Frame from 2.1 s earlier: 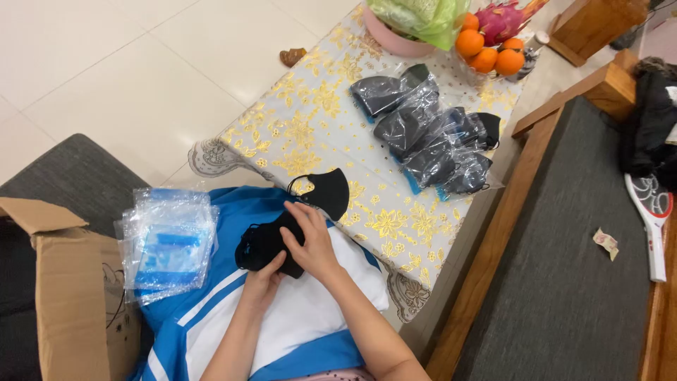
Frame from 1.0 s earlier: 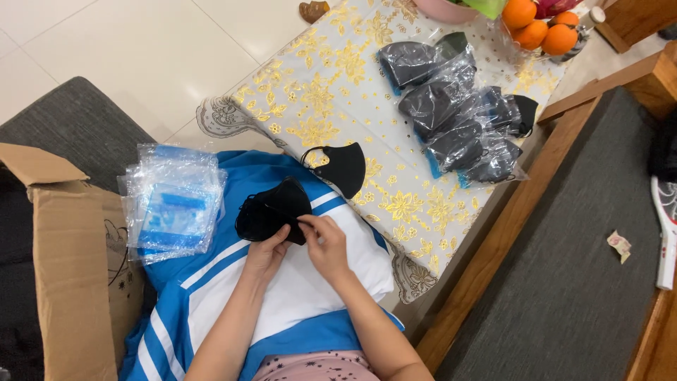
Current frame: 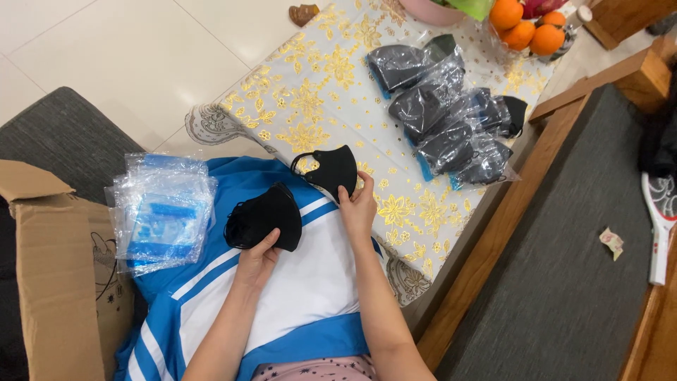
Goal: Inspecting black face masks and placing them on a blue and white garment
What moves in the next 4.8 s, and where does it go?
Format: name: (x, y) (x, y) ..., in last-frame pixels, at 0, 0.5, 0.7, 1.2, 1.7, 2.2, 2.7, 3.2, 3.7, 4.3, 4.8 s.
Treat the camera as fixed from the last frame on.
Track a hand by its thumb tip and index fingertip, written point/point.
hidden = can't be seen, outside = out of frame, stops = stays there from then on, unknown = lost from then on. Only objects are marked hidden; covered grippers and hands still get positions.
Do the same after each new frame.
black face mask: hidden hidden hidden hidden (266, 221) (281, 215) (333, 169) stops
left hand: (278, 229)/(266, 211) (278, 226)/(270, 210) (278, 229)/(271, 212) (289, 235)/(276, 212) (283, 231)/(274, 215) (283, 230)/(272, 213) (278, 227)/(265, 214) (279, 230)/(267, 214) (281, 227)/(271, 213) (291, 238)/(279, 216) (294, 239)/(282, 217)
right hand: (343, 188)/(359, 175) (291, 223)/(310, 193) (285, 230)/(300, 197) (287, 216)/(284, 191) (283, 226)/(283, 222) (306, 212)/(307, 205) (348, 183)/(351, 182) (347, 185)/(358, 178) (299, 219)/(315, 197) (293, 218)/(298, 187) (291, 210)/(290, 208)

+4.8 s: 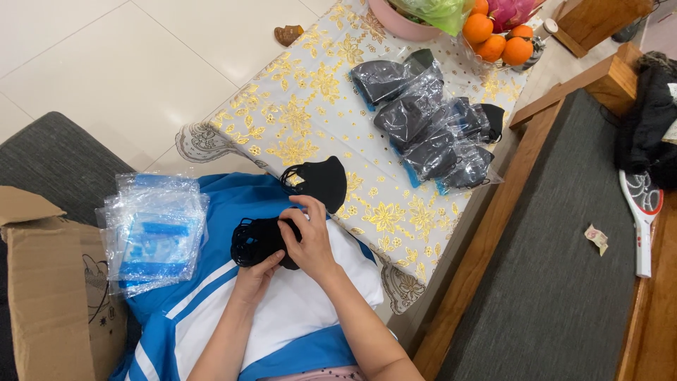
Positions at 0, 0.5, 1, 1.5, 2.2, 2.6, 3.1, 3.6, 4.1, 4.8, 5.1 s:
stack of black face masks: (262, 242) (260, 234) (259, 228) (260, 231) (260, 231) (261, 232) (265, 233) (264, 238) (264, 238) (261, 228) (260, 227)
black face mask: hidden (263, 232) (262, 240) (322, 179) stops
left hand: (287, 250)/(274, 228) (280, 245)/(270, 229) (276, 245)/(264, 230) (273, 242)/(260, 224) (272, 243)/(259, 224) (274, 243)/(262, 225) (279, 243)/(269, 225) (283, 247)/(273, 226) (286, 246)/(277, 228) (273, 242)/(266, 230) (274, 244)/(262, 229)
right hand: (282, 220)/(280, 218) (279, 231)/(279, 224) (292, 240)/(284, 232) (332, 195)/(342, 188) (331, 197)/(339, 183) (298, 222)/(307, 200) (285, 238)/(297, 206) (283, 223)/(278, 200) (282, 223)/(284, 222) (280, 247)/(279, 239) (290, 242)/(284, 236)

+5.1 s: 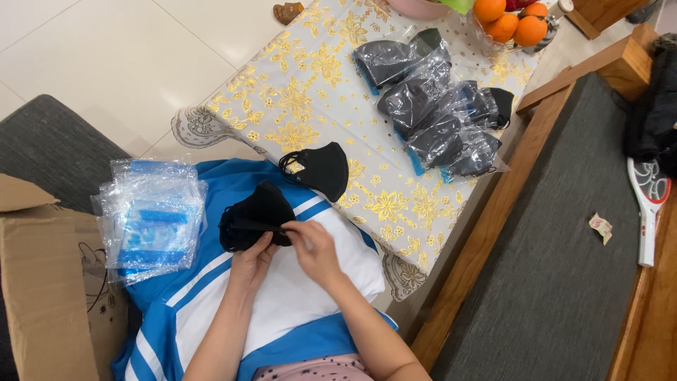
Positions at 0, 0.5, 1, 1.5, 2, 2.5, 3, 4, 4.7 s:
black face mask: (257, 225) (323, 165) (323, 165) (324, 168) (324, 168) (324, 168) (324, 168) (324, 168) hidden
black face mask: hidden hidden hidden hidden hidden hidden (259, 223) (274, 207) (322, 166)
right hand: (288, 232)/(282, 225) (334, 186)/(343, 179) (334, 187)/(348, 177) (283, 226)/(300, 197) (281, 230)/(293, 194) (280, 215)/(274, 194) (277, 219)/(276, 217) (308, 207)/(304, 199) (337, 185)/(348, 174)

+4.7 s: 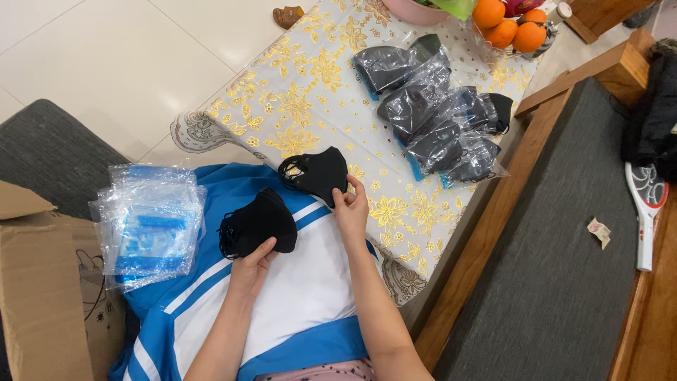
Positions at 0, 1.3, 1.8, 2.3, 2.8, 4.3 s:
stack of black face masks: (259, 225) (262, 233) (257, 241) (257, 243) (253, 236) (253, 230)
black face mask: hidden hidden hidden hidden (257, 234) (322, 172)
right hand: (337, 191)/(347, 179) (282, 235)/(289, 199) (281, 230)/(274, 208) (280, 223)/(272, 214) (275, 236)/(273, 222) (336, 189)/(347, 180)

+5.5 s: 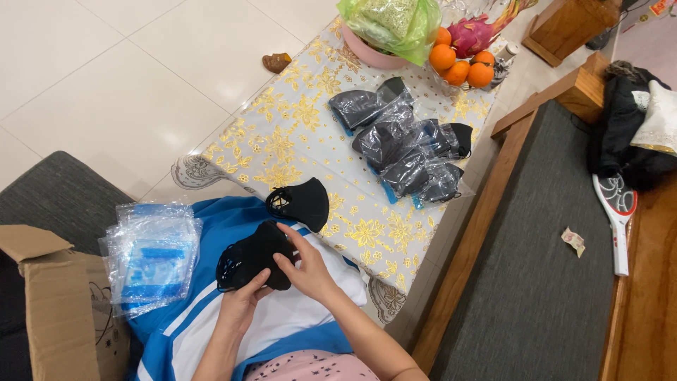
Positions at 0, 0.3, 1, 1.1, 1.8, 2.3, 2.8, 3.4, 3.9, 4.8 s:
stack of black face masks: (255, 258) (256, 260) (248, 257) (247, 255) (240, 257) (240, 258) (243, 256) (261, 254) (258, 257) (259, 269)
black face mask: hidden hidden (251, 259) (250, 257) (299, 204) stops
left hand: (267, 271)/(261, 254) (272, 274)/(263, 255) (266, 270)/(260, 255) (261, 267)/(257, 255) (257, 265)/(246, 254) (256, 267)/(245, 257) (258, 269)/(249, 252) (270, 268)/(263, 252) stops
right hand: (276, 255)/(277, 225) (276, 246)/(275, 221) (267, 259)/(270, 251) (268, 262)/(268, 253) (300, 220)/(307, 218) (315, 212)/(321, 208) (315, 211)/(327, 203) (279, 258)/(286, 226) (281, 255)/(286, 224) (279, 251)/(274, 239)

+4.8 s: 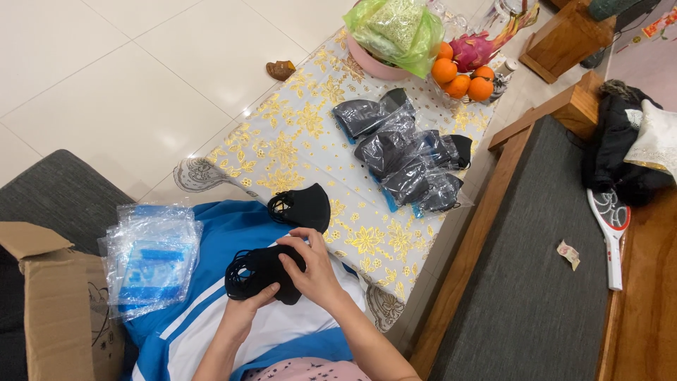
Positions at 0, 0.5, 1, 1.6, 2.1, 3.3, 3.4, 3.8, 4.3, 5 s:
stack of black face masks: (261, 273) (257, 268) (247, 259) (241, 261) (243, 262) (263, 265) (263, 265) (264, 273) (253, 261) (250, 261)
black face mask: hidden (261, 264) (255, 254) (301, 200) (306, 208) stops
left hand: (278, 284)/(267, 260) (274, 280)/(265, 258) (261, 270)/(255, 255) (258, 271)/(250, 267) (258, 271)/(252, 267) (276, 281)/(266, 261) (276, 281)/(266, 261) (278, 285)/(269, 264) (268, 276)/(258, 259) (265, 276)/(256, 260)
right hand: (282, 255)/(278, 242) (276, 262)/(274, 244) (277, 270)/(276, 260) (312, 219)/(314, 218) (319, 220)/(324, 216) (279, 255)/(282, 224) (281, 253)/(281, 224) (287, 247)/(285, 247) (278, 261)/(280, 251) (283, 263)/(284, 264)

